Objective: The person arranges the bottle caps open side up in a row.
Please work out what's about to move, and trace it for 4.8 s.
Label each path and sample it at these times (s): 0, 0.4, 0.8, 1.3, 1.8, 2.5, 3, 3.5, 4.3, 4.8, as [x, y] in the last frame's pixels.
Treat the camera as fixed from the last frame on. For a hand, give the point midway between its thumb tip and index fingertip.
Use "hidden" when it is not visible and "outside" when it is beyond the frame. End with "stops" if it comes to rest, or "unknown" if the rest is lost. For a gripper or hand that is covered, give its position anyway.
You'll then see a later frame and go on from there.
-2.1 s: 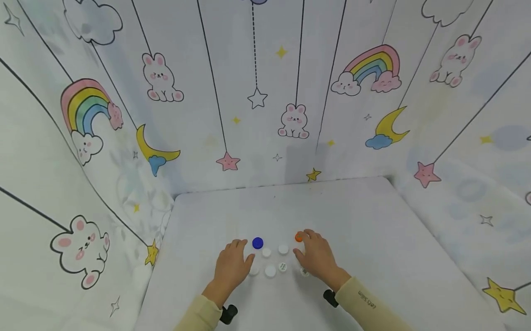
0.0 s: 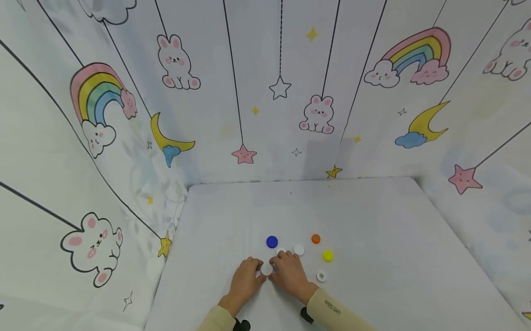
left hand: [265, 273] [263, 270] [263, 272] [266, 277] [263, 275] [260, 271] [258, 272] [257, 275] [254, 276] [264, 271]
right hand: [271, 271] [269, 270] [266, 274] [264, 281] [261, 276] [263, 267] [263, 271] [263, 272] [265, 274] [285, 269]

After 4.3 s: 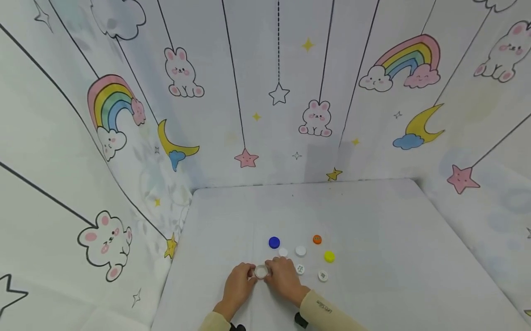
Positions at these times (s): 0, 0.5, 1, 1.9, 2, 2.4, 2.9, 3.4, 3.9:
plain white bottle cap: hidden [286, 273] [286, 273] [287, 271] [286, 271] [285, 266] stops
left hand: [256, 275] [266, 270] [280, 272] [285, 273] [285, 273] [285, 269] [284, 266] stops
right hand: [267, 273] [287, 268] [292, 273] [290, 274] [290, 274] [289, 270] [288, 264] [288, 262] [290, 260]

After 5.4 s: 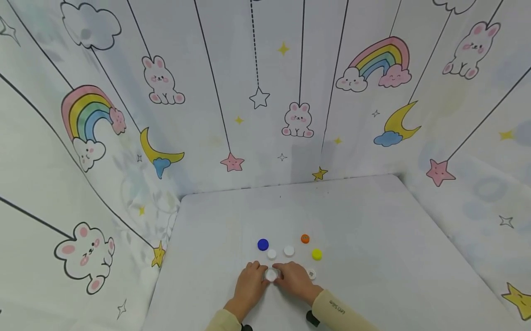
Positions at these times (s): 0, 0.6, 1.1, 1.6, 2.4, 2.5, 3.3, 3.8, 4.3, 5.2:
left hand: [269, 277] [268, 278] [269, 274] [281, 274] [288, 273] [288, 273] [289, 275] [290, 269] [292, 266] [292, 265]
right hand: [275, 276] [274, 277] [284, 276] [294, 271] [295, 273] [295, 274] [293, 274] [293, 269] [293, 266] [295, 262]

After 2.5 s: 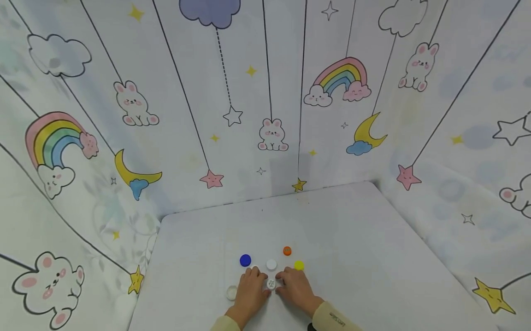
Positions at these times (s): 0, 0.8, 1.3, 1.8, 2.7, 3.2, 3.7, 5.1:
right hand: [277, 286] [275, 287] [275, 281] [274, 278] [275, 273] [275, 277] [274, 281] [274, 291]

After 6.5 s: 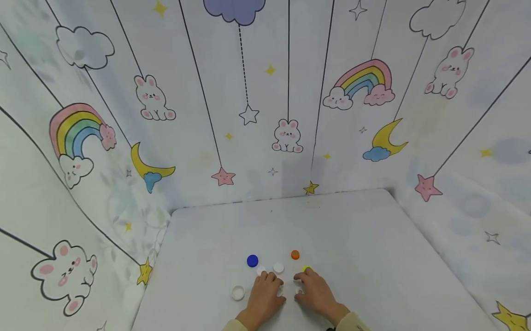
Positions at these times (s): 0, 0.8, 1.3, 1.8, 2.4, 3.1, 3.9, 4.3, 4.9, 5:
left hand: [285, 294] [298, 295] [299, 290] [298, 287] [297, 283] [300, 285] [299, 289] [297, 293] [297, 287] [295, 283]
right hand: [296, 292] [302, 294] [302, 291] [300, 288] [300, 287] [304, 284] [304, 289] [302, 293] [306, 294] [309, 292]

